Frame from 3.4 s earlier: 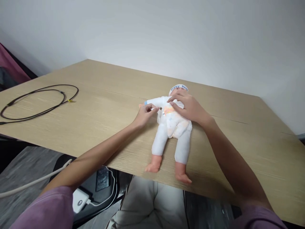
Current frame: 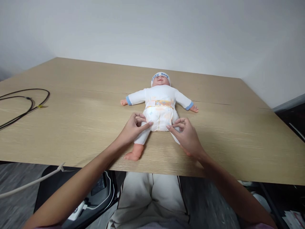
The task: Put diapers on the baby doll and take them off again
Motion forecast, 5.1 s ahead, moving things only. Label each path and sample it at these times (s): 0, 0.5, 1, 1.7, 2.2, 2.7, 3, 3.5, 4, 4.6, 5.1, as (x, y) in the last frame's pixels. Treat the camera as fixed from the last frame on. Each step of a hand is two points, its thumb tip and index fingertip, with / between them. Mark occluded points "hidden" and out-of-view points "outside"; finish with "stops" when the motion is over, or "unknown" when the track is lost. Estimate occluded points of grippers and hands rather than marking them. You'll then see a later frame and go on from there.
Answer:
baby doll in white outfit: (160, 108) (160, 108) (160, 108) (160, 108) (160, 108) (160, 108) (160, 108) (160, 108) (159, 109) (160, 109) (172, 114)
white disposable diaper: (159, 116) (160, 116) (160, 116) (159, 115) (159, 116) (159, 116) (159, 116) (159, 116) (159, 116) (159, 116) (175, 123)
left hand: (153, 123)/(144, 118) (153, 123)/(152, 121) (149, 118)/(151, 120) (148, 117)/(145, 119) (147, 100)/(145, 98) (153, 101)/(150, 97) (150, 102)/(151, 98) (140, 95)/(142, 90) (137, 96)/(135, 94) (143, 98)/(139, 100) (148, 106)/(143, 109)
right hand: (167, 125)/(175, 124) (165, 127)/(168, 128) (166, 125)/(169, 128) (168, 125)/(171, 127) (178, 105)/(177, 101) (174, 100)/(169, 98) (171, 104)/(168, 98) (184, 101)/(181, 92) (182, 102)/(182, 103) (176, 102)/(179, 104) (188, 100)/(184, 101)

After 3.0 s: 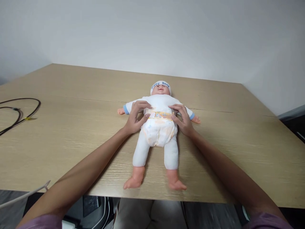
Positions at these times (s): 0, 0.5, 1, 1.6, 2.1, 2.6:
baby doll in white outfit: (159, 121) (159, 121) (159, 120) (160, 120) (173, 129) outside
white disposable diaper: (159, 128) (159, 127) (159, 127) (159, 127) (177, 138) outside
left hand: (149, 114)/(151, 109) (138, 106)/(140, 100) (135, 105)/(133, 103) (142, 108)/(137, 109) (147, 122)/(142, 123) outside
right hand: (172, 115)/(169, 108) (187, 113)/(183, 102) (183, 112)/(183, 112) (177, 112)/(180, 113) (192, 113)/(186, 112) outside

